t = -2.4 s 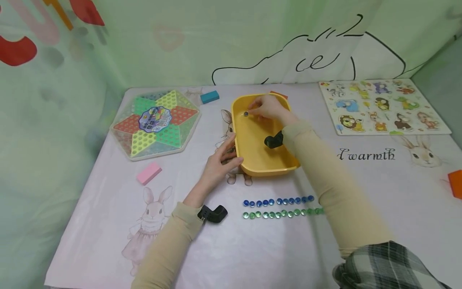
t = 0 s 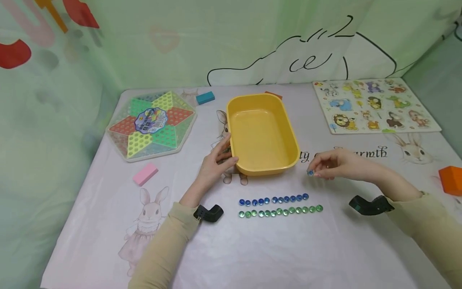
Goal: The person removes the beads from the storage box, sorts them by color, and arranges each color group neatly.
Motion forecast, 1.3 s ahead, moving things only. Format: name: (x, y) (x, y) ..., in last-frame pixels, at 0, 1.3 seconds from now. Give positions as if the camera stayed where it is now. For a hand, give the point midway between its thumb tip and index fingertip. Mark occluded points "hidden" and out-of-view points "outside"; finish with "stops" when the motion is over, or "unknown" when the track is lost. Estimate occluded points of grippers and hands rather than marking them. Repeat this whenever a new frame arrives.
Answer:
blue glass bead: (310, 173) (312, 196)
right hand: (322, 174) (324, 197)

